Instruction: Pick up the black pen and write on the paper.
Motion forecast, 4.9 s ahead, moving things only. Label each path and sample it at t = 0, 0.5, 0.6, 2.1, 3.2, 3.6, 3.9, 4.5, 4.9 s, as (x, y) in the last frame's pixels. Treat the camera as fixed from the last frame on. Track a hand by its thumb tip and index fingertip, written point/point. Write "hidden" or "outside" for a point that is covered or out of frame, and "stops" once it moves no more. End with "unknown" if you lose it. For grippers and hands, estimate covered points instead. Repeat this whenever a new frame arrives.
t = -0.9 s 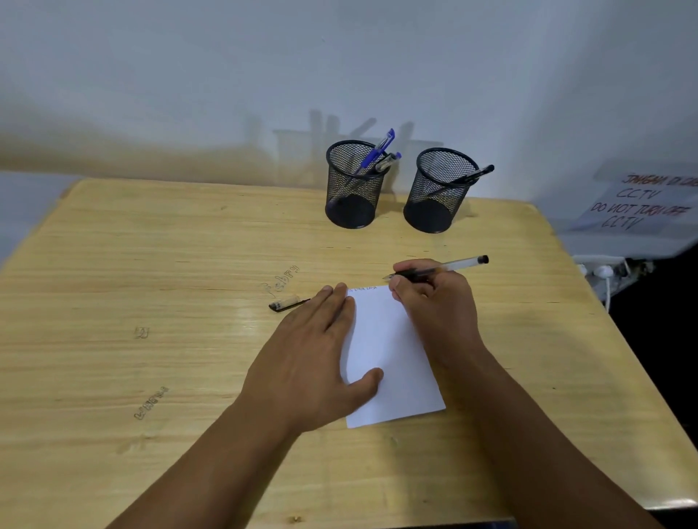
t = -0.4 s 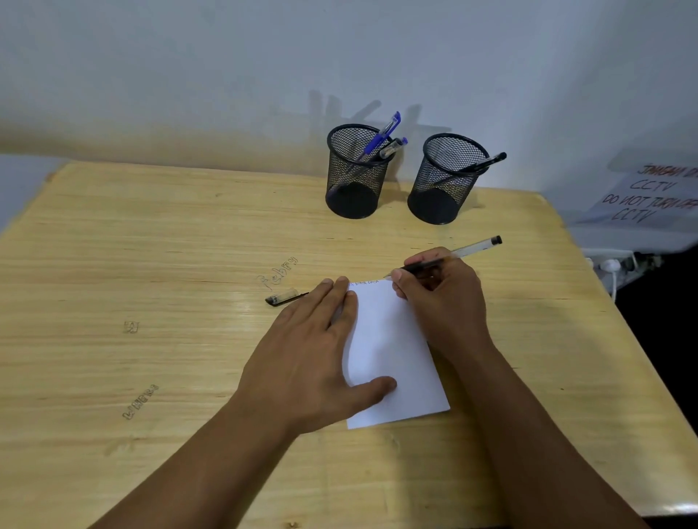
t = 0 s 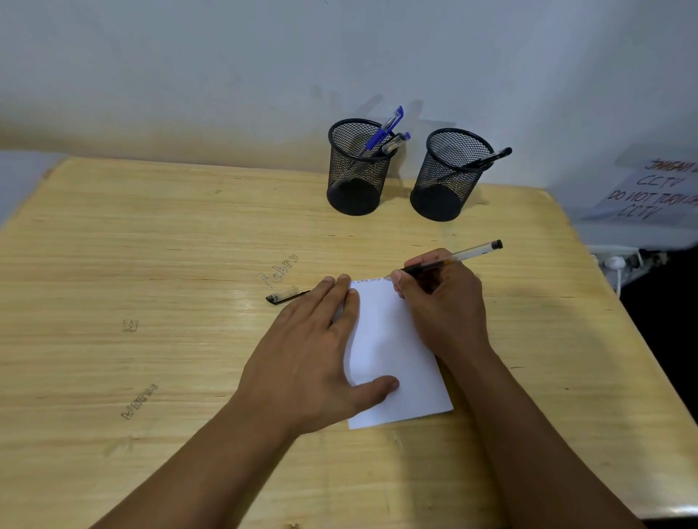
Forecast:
black pen with clear barrel: (446, 260) (441, 262) (441, 263) (448, 259) (448, 259) (463, 257) (472, 260) (432, 269) (408, 259)
pen cap with black clip: (285, 297) (285, 297) (285, 297) (285, 297) (285, 297) (285, 297) (285, 297) (287, 299) (314, 289)
left hand: (398, 377)/(359, 273) (399, 375)/(360, 272) (398, 375)/(359, 272) (399, 375)/(358, 273) (397, 373)/(358, 272) (395, 374)/(356, 274) (395, 379)/(360, 275) (287, 299)/(292, 290) (314, 287)/(317, 284)
right hand: (396, 269)/(405, 265) (397, 273)/(403, 267) (395, 275)/(402, 269) (401, 268)/(411, 265) (404, 270)/(414, 265) (411, 264)/(422, 265) (419, 267)/(426, 260) (387, 275)/(394, 271) (363, 272)/(373, 268)

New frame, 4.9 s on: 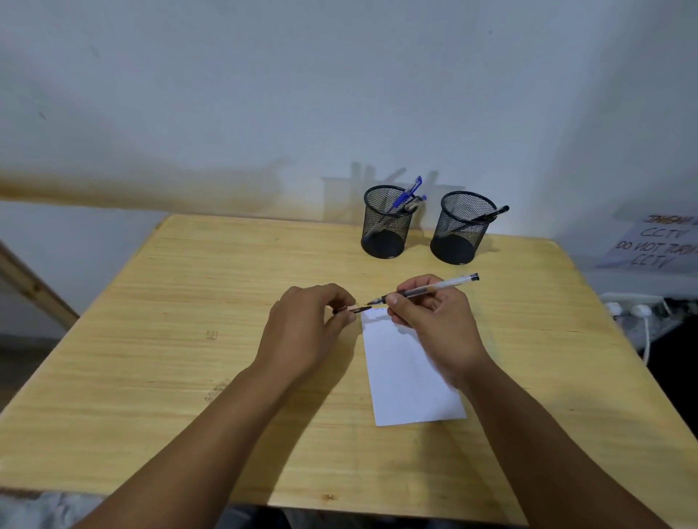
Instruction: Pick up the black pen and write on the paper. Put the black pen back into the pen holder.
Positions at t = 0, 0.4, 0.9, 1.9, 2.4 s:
black pen with clear barrel: (424, 289) (452, 283) (470, 283) (518, 194) (469, 216)
pen cap with black clip: (351, 310) (381, 298) (406, 290) hidden hidden
left hand: (351, 310)/(353, 307) (382, 298)/(386, 291) (408, 291)/(416, 287) (487, 243)/(460, 224) (480, 234)/(453, 215)
right hand: (389, 298)/(397, 295) (416, 288)/(421, 285) (427, 286)/(432, 282) (523, 199)/(532, 204) (474, 207)/(480, 208)

